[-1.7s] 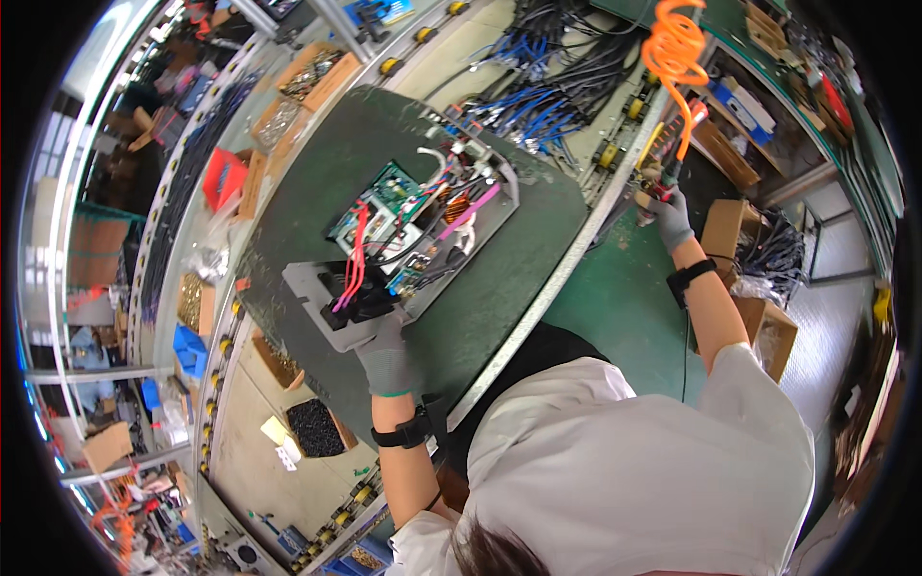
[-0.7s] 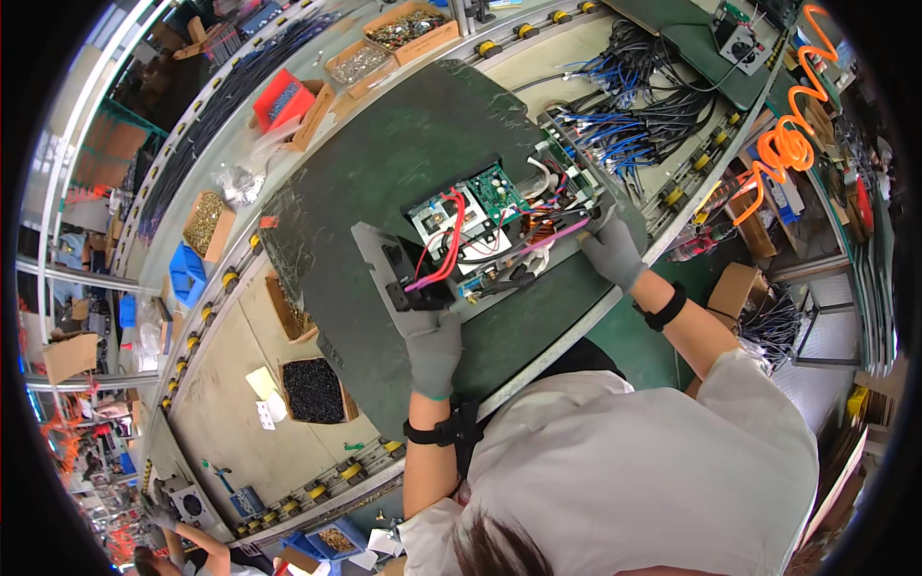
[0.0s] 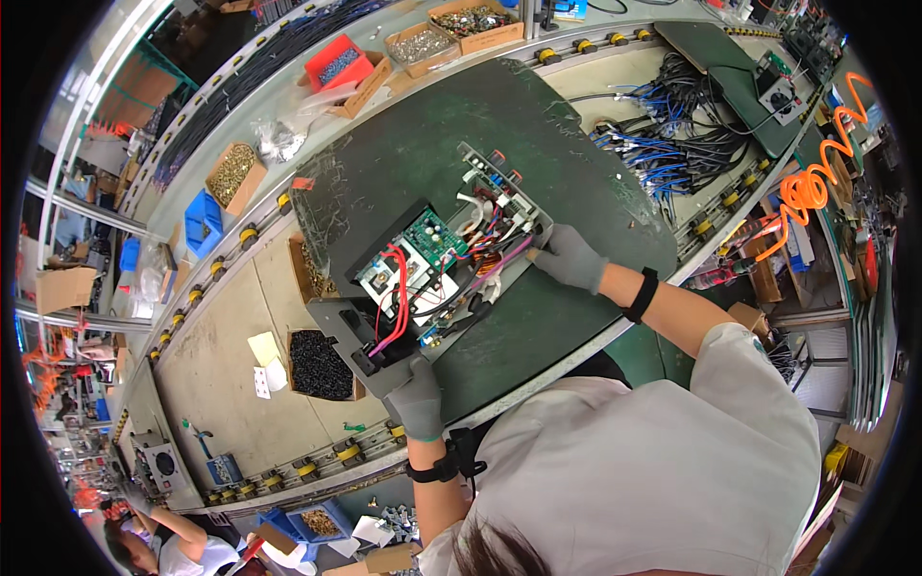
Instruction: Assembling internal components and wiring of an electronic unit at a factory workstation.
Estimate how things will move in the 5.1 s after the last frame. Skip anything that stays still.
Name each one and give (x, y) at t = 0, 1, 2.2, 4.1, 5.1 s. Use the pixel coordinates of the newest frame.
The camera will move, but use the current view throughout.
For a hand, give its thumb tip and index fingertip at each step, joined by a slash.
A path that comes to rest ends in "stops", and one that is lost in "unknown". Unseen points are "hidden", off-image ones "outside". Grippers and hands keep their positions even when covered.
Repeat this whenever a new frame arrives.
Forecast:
open grey electronic unit with circuit boards: (432, 274) (487, 321) (427, 272) (453, 222) (453, 222)
left hand: (416, 359)/(412, 351) (466, 417)/(455, 403) (421, 357)/(418, 356) (444, 372)/(417, 362) (301, 525)/(278, 527)
right hand: (527, 253)/(534, 245) (590, 304)/(589, 256) (551, 262)/(543, 213) (567, 332)/(561, 324) (536, 361)/(533, 342)

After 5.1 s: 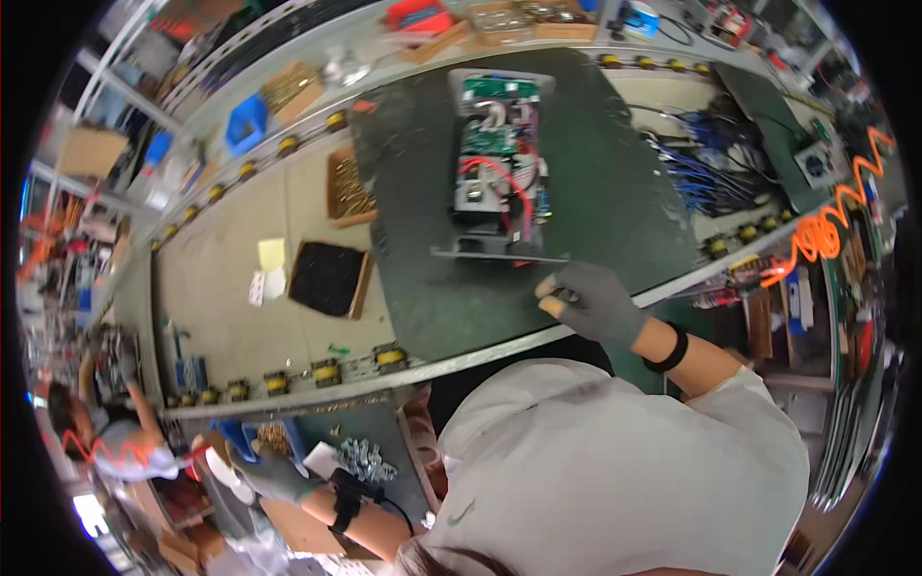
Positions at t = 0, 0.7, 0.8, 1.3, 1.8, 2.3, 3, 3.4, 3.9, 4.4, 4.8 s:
open grey electronic unit with circuit boards: (498, 166) (497, 162) (497, 162) (476, 174) (451, 176) (406, 221) (420, 218) (421, 207) (454, 208) (464, 200) (465, 198)
black power cable with blue and brown leads: hidden hidden hidden hidden hidden hidden (722, 180) (755, 166) (743, 178) (690, 163) (661, 153)
left hand: (255, 437)/(230, 434) (484, 240)/(448, 181) (482, 243)/(449, 186) (432, 122)/(429, 93) (400, 137)/(397, 136) (348, 207)/(326, 204) (356, 194)/(336, 204) (363, 192)/(346, 189) (384, 194)/(369, 191) (388, 190)/(371, 183) (383, 198)/(370, 184)
right hand: (545, 309)/(546, 289) (533, 265)/(542, 253) (534, 264)/(542, 253) (532, 272)/(536, 260) (570, 231)/(560, 211) (638, 173)/(634, 158) (719, 194)/(726, 189) (743, 175)/(750, 167) (735, 185)/(741, 171) (693, 193)/(675, 187) (665, 184)/(641, 162)

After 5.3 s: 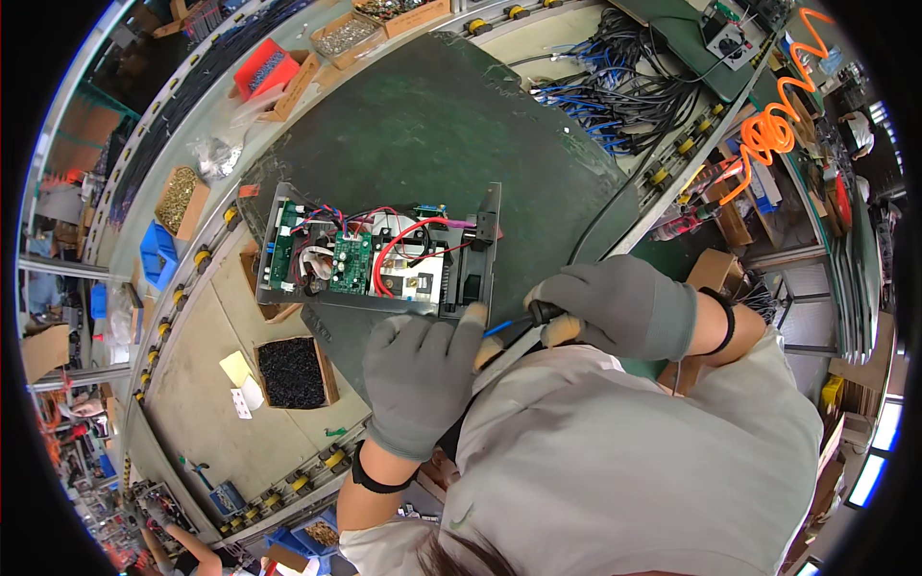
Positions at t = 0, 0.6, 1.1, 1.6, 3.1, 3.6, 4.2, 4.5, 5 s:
open grey electronic unit with circuit boards: (377, 256) (378, 244) (379, 244) (380, 238) (366, 251) (365, 251) (376, 248) stops
black power cable with blue and brown leads: (539, 312) (500, 272) (503, 270) (503, 276) (495, 274) (498, 271) (499, 280) (495, 284) (487, 290)
left hand: (469, 348)/(476, 315) (445, 292)/(451, 252) (449, 290)/(463, 249) (469, 288)/(477, 256) (439, 303)/(460, 270) (453, 285)/(467, 257) (454, 295)/(471, 262) (452, 294)/(463, 274) (458, 294)/(457, 274)
right hand: (571, 332)/(543, 303) (531, 288)/(513, 263) (543, 286)/(513, 256) (535, 291)/(533, 271) (539, 277)/(516, 240) (524, 287)/(521, 263) (539, 304)/(534, 278) (537, 299)/(531, 273) (527, 302)/(527, 291)

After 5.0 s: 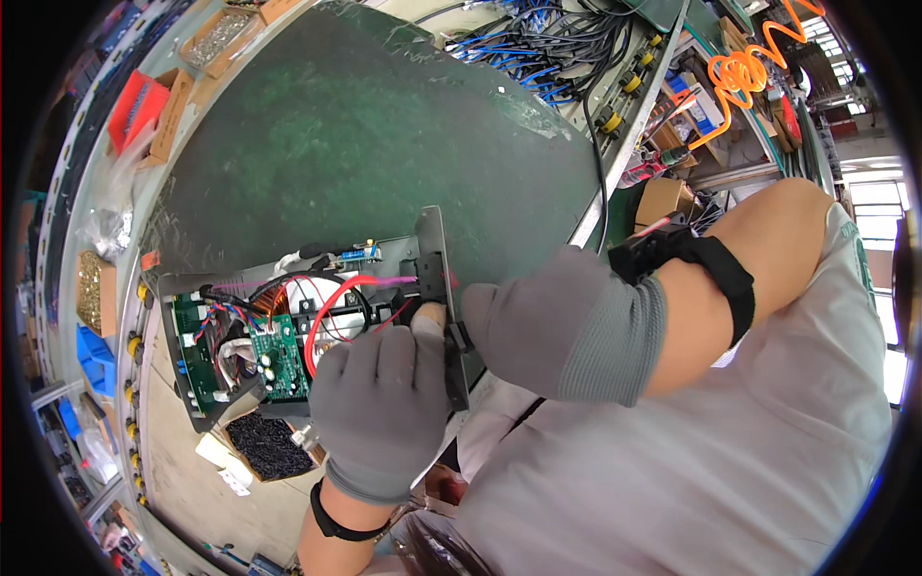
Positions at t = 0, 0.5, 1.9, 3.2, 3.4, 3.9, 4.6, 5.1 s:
open grey electronic unit with circuit boards: (310, 331) (322, 391) (322, 329) (309, 366) (301, 362) (260, 441) stops
black power cable with blue and brown leads: (460, 336) (460, 317) (454, 342) (443, 330) (450, 275) (359, 331) (393, 262) (373, 305)
left hand: (425, 355)/(417, 331) (401, 361)/(431, 311) (423, 389)/(427, 332) (361, 380)/(350, 349) (370, 353)/(363, 323) (326, 371)/(259, 343) (252, 351)/(250, 289) (279, 366)/(281, 322)
right hand: (509, 332)/(507, 321) (504, 315)/(485, 291) (495, 357)/(478, 325) (433, 307)/(443, 251) (424, 252)/(434, 248) (385, 320)/(355, 292) (374, 275)/(353, 253) (361, 325)/(340, 289)

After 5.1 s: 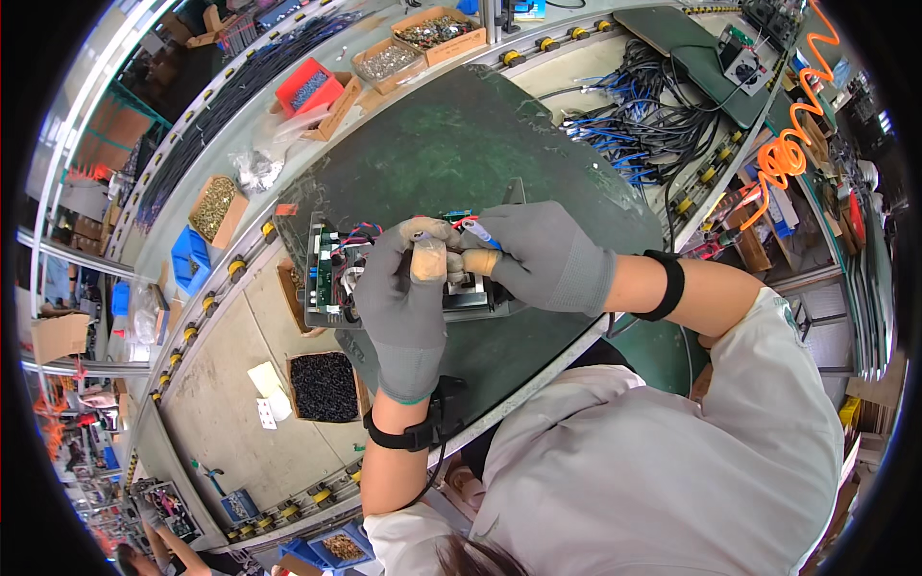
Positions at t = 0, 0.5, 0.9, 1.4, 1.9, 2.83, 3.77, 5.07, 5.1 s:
open grey electronic unit with circuit boards: (411, 264) (410, 268) (398, 264) (404, 265) (413, 265) (389, 262) (430, 270) (405, 277) (405, 279)
black power cable with blue and brown leads: (493, 245) (537, 244) (552, 245) (552, 243) (544, 249) (493, 230) (496, 268) (504, 271) (504, 271)
left hand: (439, 240)/(442, 229) (475, 243)/(476, 233) (479, 243)/(485, 237) (485, 239)/(486, 235) (475, 240)/(478, 236) (521, 241)/(503, 207) (465, 245)/(464, 236) (453, 469)/(459, 453) (482, 527)/(493, 524)
right hand: (476, 265)/(469, 243) (524, 205)/(532, 183) (530, 225)/(523, 227) (530, 223)/(526, 228) (523, 227)/(520, 234) (498, 259)/(499, 249) (511, 273)/(511, 222) (517, 285)/(512, 225) (518, 287)/(512, 224)

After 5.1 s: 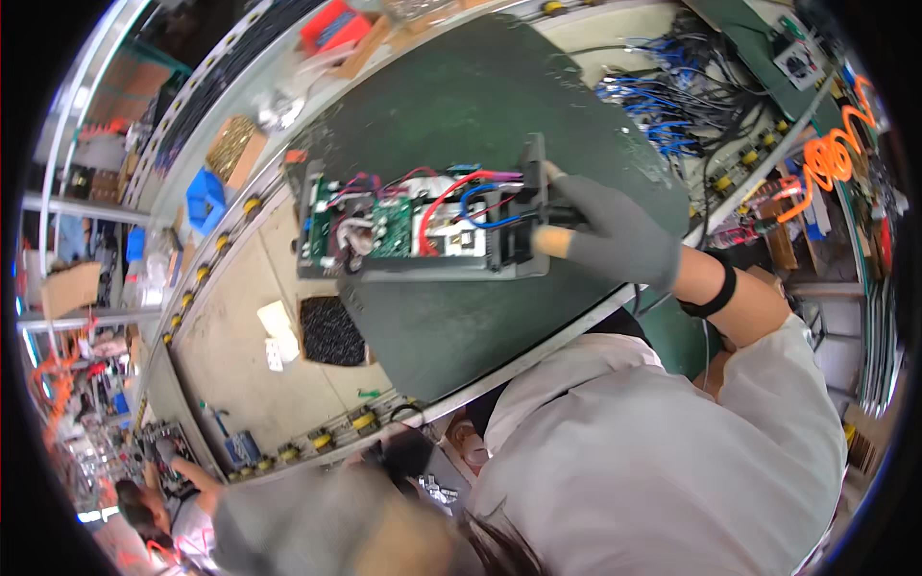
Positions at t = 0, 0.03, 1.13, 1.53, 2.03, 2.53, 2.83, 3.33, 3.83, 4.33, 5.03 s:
open grey electronic unit with circuit boards: (421, 219) (420, 221) (413, 212) (417, 226) (436, 288) (411, 212) (410, 205) (422, 219) stops
black power cable with blue and brown leads: (545, 215) (545, 215) (545, 215) (545, 215) (545, 215) (545, 215) (563, 177) (592, 179) (529, 131) (487, 124) (484, 115)
left hand: (440, 454)/(445, 444) (464, 527)/(474, 536) (287, 364)/(249, 321) (335, 290)/(332, 282) (368, 357)/(361, 342) (322, 274)/(310, 266) (326, 264)/(307, 257) (391, 295)/(354, 275) (447, 454)/(406, 449) outside (491, 570)/outside
right hand: (542, 239)/(542, 174) (542, 242)/(542, 173) (510, 142)/(517, 152) (524, 175)/(531, 159) (549, 306)/(563, 267) (613, 296)/(634, 242) (639, 313)/(667, 270) (674, 292)/(681, 289) (641, 43)/(620, 17) (522, 132)/(485, 106) (524, 130)/(492, 106)

